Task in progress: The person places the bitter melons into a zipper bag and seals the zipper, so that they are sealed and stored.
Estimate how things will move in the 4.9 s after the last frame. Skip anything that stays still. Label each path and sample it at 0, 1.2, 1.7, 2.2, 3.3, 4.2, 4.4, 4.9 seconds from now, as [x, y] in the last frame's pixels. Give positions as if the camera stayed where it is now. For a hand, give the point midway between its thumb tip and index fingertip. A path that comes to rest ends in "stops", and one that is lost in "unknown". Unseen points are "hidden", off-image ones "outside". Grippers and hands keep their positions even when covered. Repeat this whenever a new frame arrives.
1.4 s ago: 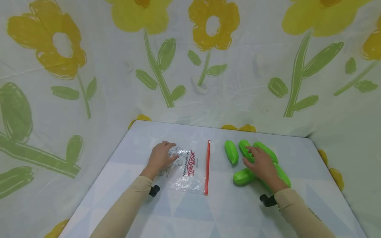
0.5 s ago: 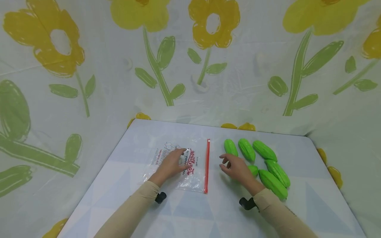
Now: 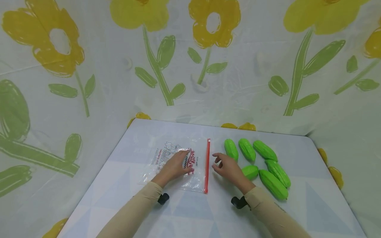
left hand: [191, 160] [197, 165] [202, 162] [201, 162] [198, 154] [196, 155] [194, 153] [200, 158]
right hand: [211, 162] [206, 160] [208, 161] [206, 164] stops

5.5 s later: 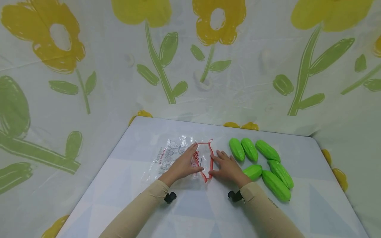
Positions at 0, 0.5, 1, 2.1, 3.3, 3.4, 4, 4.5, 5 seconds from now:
green bitter melon: [237, 149] [237, 149] [237, 149] [237, 149] [237, 149] [237, 149] [237, 150] [236, 151] [231, 160]

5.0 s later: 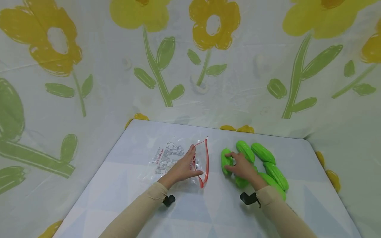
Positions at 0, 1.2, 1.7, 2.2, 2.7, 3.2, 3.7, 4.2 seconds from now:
green bitter melon: [227, 162] [220, 163] [211, 161] [210, 162] [205, 163] [202, 163] stops
right hand: [224, 162] [217, 163] [209, 163] [206, 163] [204, 163] [201, 163] [201, 163] [207, 162]

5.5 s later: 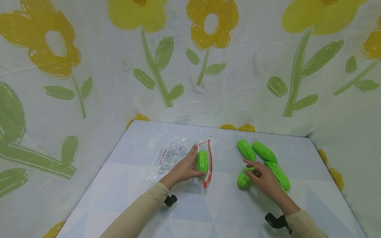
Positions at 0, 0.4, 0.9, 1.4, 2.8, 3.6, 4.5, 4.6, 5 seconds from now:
green bitter melon: [246, 177] [246, 176] [245, 175] [235, 168] [225, 165] [215, 165] [207, 162] [206, 162] [203, 162]
right hand: [244, 167] [250, 172] [245, 173] [234, 167] [224, 165] [215, 167] [206, 162] stops

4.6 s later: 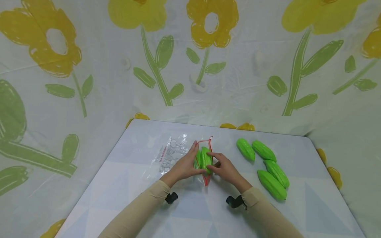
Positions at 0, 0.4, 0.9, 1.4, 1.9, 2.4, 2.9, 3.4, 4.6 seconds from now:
right hand: [205, 160] [204, 160] [204, 160] [206, 161] [214, 162] [227, 164] [244, 165] [259, 168] [272, 183]

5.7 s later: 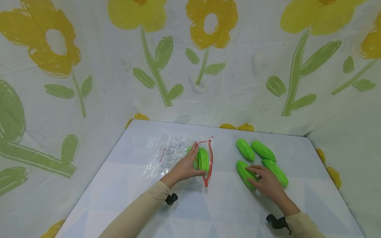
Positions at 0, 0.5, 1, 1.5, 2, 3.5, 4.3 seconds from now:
green bitter melon: [247, 175] [237, 168] [236, 168] [235, 169] [232, 167] [214, 163] [208, 161]
right hand: [246, 175] [235, 168] [235, 167] [233, 169] [231, 168] [213, 167] [209, 162]

